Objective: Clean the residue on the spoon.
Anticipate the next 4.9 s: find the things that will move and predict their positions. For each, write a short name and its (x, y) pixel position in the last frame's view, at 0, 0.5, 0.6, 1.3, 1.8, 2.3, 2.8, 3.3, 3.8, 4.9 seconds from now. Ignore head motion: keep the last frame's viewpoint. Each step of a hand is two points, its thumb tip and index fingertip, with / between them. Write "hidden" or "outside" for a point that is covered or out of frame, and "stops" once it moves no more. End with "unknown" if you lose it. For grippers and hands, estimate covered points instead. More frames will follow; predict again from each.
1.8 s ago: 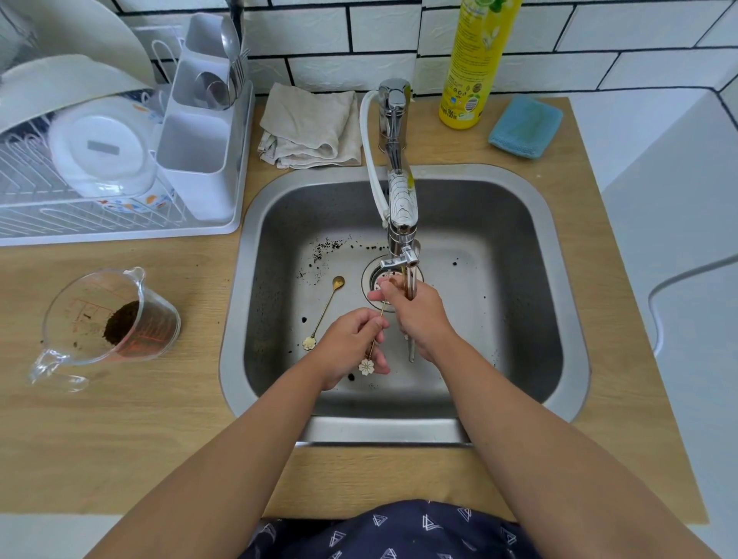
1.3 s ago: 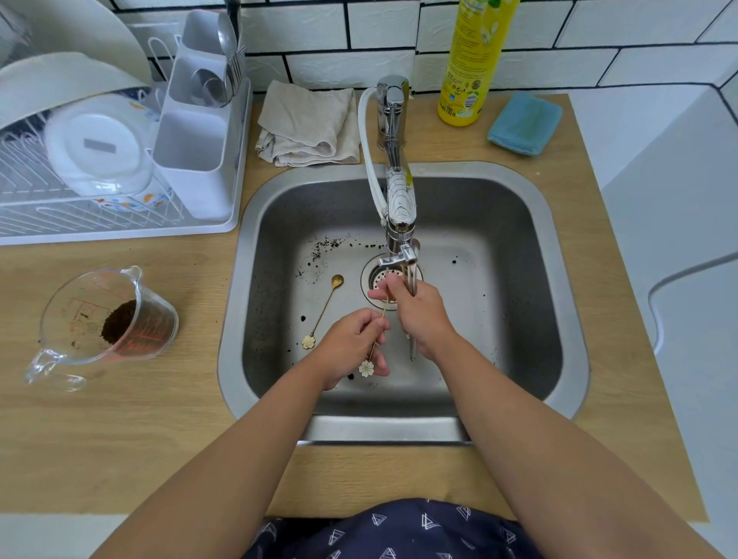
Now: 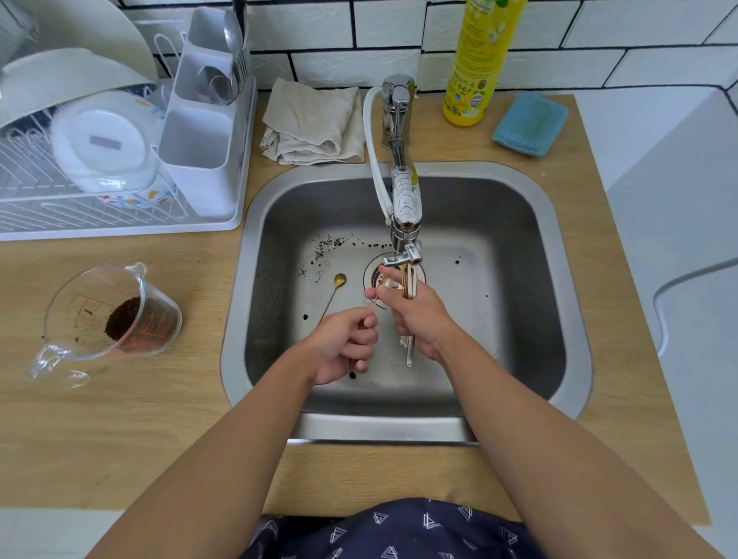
gold flower-handled spoon: (374, 313) (375, 318) (376, 317) (432, 271) (425, 273) (422, 270) (426, 273) (423, 273) (422, 272) (380, 314)
bunch of gold and silver spoons: (411, 309) (414, 303) (415, 301) (480, 283) (474, 282) (469, 281) (475, 285) (470, 284) (469, 283) (420, 297)
left hand: (372, 308)/(367, 325) (377, 308)/(372, 330) (379, 309)/(374, 330) (407, 275)/(415, 285) (394, 278)/(402, 295) (393, 281)/(397, 284) (394, 280)/(401, 291) (386, 284)/(400, 276) (412, 268)/(406, 283) (367, 327)/(371, 337)
right hand: (378, 288)/(377, 275) (388, 278)/(381, 289) (395, 272)/(385, 288) (463, 262)/(461, 262) (456, 263)/(455, 264) (449, 260)/(442, 263) (449, 260)/(449, 268) (447, 261)/(446, 268) (441, 260)/(447, 270) (398, 272)/(389, 283)

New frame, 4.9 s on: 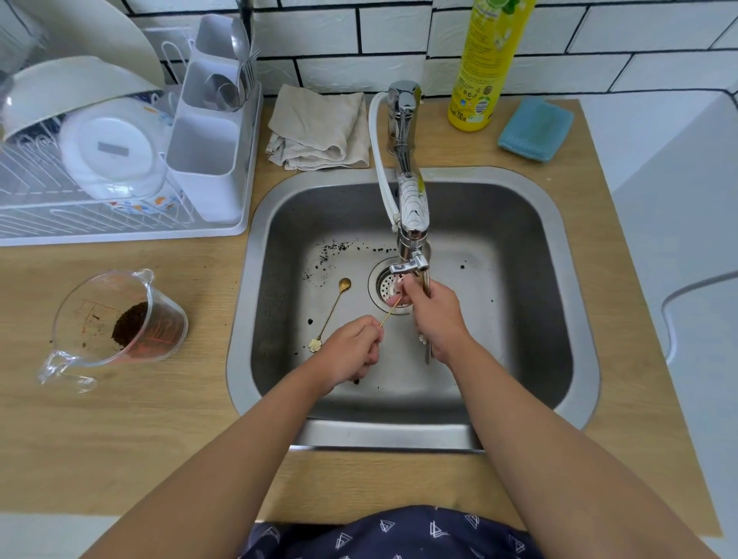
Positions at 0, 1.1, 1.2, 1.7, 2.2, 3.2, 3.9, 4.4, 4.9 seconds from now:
gold flower-handled spoon: (385, 319) (410, 310) (421, 307) (438, 301) hidden hidden hidden hidden hidden
gold flower-handled spoon: (331, 313) (331, 313) (331, 313) (331, 313) (334, 311) (383, 330) (385, 330) (382, 332) (378, 325)
bunch of gold and silver spoons: (426, 302) (423, 296) (431, 291) (442, 291) (449, 295) (426, 300) (419, 304) (419, 305) (423, 300)
left hand: (372, 333)/(376, 343) (411, 329)/(416, 314) (424, 331)/(407, 313) (412, 329)/(398, 324) (331, 309)/(328, 306) (388, 325)/(394, 325) (387, 325)/(396, 332) stops
right hand: (404, 277)/(394, 288) (410, 265)/(396, 276) (425, 264)/(403, 284) (431, 265)/(422, 277) (426, 270)/(420, 269) (405, 282)/(395, 286) (396, 283)/(387, 281) (391, 287)/(383, 286) (392, 285)/(390, 288)

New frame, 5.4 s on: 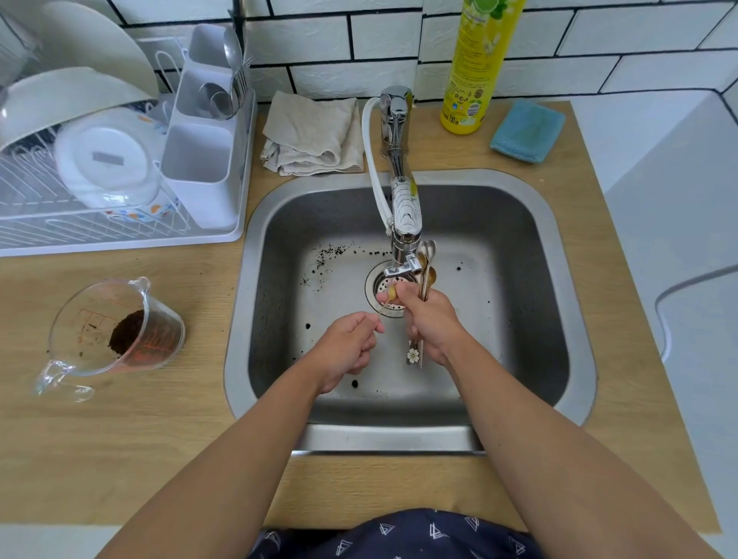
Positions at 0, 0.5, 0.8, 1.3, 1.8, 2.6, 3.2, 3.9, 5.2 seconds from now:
gold flower-handled spoon: (376, 324) (377, 319) (373, 315) (381, 328) (384, 322) (382, 306) (376, 332) (373, 323) hidden
bunch of gold and silver spoons: (421, 302) (419, 301) (416, 305) (419, 305) (423, 301) (421, 304) (420, 302) (412, 309) (372, 332)
left hand: (372, 317)/(381, 332) (374, 317)/(382, 331) (373, 310)/(377, 321) (382, 332)/(385, 347) (382, 329)/(389, 340) (379, 309)/(388, 314) (362, 353)/(367, 370) (366, 331)/(372, 345) (385, 335)/(393, 334)
right hand: (399, 284)/(387, 291) (387, 287)/(384, 289) (387, 289)/(381, 289) (394, 283)/(390, 293) (404, 276)/(394, 287) (392, 287)/(388, 293) (395, 284)/(389, 293) (389, 282)/(381, 290) (385, 293)/(389, 285)

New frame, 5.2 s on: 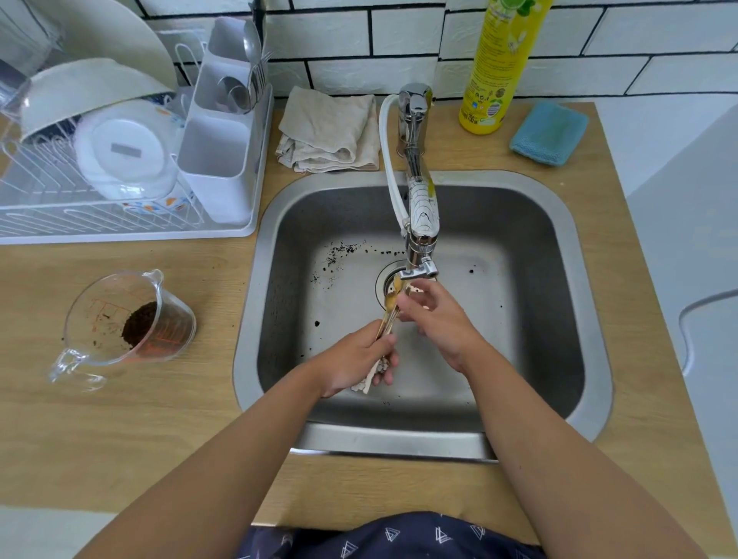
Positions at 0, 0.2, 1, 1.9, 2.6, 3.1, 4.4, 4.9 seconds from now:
left hand: (395, 336)/(403, 336) (393, 332)/(399, 327) (387, 337)/(388, 348) (388, 336)/(389, 348) (389, 333)/(392, 336) (389, 334)/(394, 339) (388, 329)/(397, 347) (390, 336)/(396, 352)
right hand: (396, 293)/(401, 286) (396, 301)/(388, 294) (399, 287)/(394, 284) (405, 287)/(399, 285) (404, 294)/(394, 283) (401, 291)/(393, 285) (408, 283)/(404, 268) (418, 278)/(399, 295)

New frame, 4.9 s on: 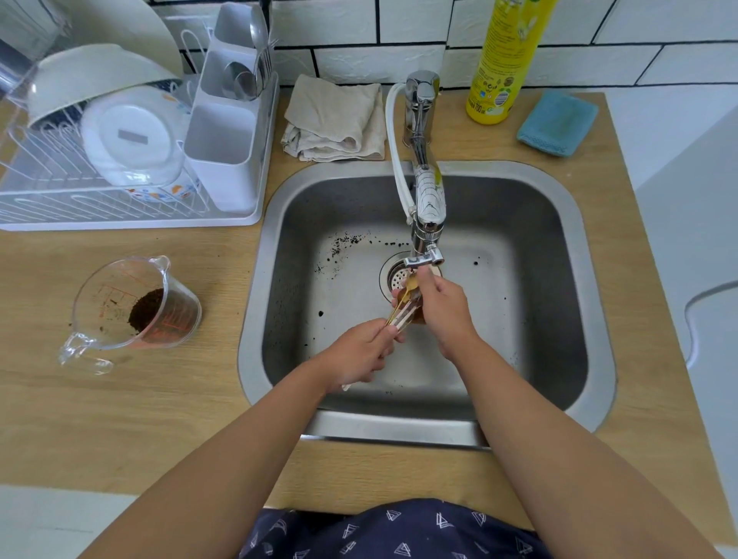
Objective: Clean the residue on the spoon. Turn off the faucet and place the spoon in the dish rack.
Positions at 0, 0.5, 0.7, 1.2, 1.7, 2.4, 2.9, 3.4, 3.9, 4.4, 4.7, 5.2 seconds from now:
bunch of gold and silver spoons: (392, 322) (392, 304) (390, 301) (462, 267) (452, 275) (433, 280) (414, 289) (387, 322) (388, 326) (364, 315) (356, 310) (335, 309)
left hand: (393, 326)/(399, 342) (392, 312)/(387, 300) (393, 308)/(377, 317) (429, 259)/(436, 261) (438, 277)/(445, 276) (404, 281)/(412, 285) (398, 291)/(397, 307) (387, 335)/(385, 340) (389, 337)/(386, 345) (371, 319)/(367, 339) (362, 311)/(362, 329) (333, 311)/(335, 332)
right hand: (422, 268)/(402, 285) (403, 279)/(409, 269) (405, 274)/(397, 274) (488, 255)/(481, 255) (455, 264)/(449, 265) (440, 263)/(440, 268) (433, 262)/(431, 267) (397, 271)/(409, 262) (399, 282)/(398, 287) (433, 274)/(424, 291) (451, 291)/(458, 314) (459, 283)/(462, 268)

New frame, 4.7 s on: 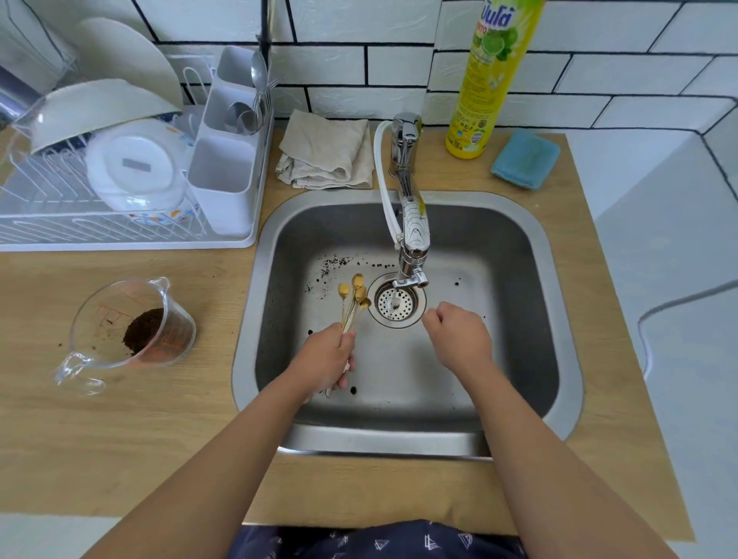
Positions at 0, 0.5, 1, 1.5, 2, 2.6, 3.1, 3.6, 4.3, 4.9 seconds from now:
bunch of gold and silver spoons: (346, 328) (326, 327) (313, 326) (321, 334) (319, 299) (323, 301) (320, 312) (313, 298) (351, 333) (430, 340)
left hand: (352, 329)/(352, 347) (325, 329)/(326, 350) (317, 328)/(318, 348) (325, 336)/(326, 359) (324, 308)/(324, 338) (332, 310)/(329, 326) (324, 317)/(322, 341) (328, 312)/(322, 328) (347, 349)/(345, 365) (370, 313)/(396, 354)
right hand: (434, 310)/(441, 332) (442, 302)/(445, 288) (437, 182)/(410, 120) (449, 296)/(452, 311) (449, 310)/(458, 288) (441, 310)/(451, 291) (443, 320)/(451, 293) (451, 306)/(457, 283) (419, 317)/(418, 334) (437, 313)/(427, 323)

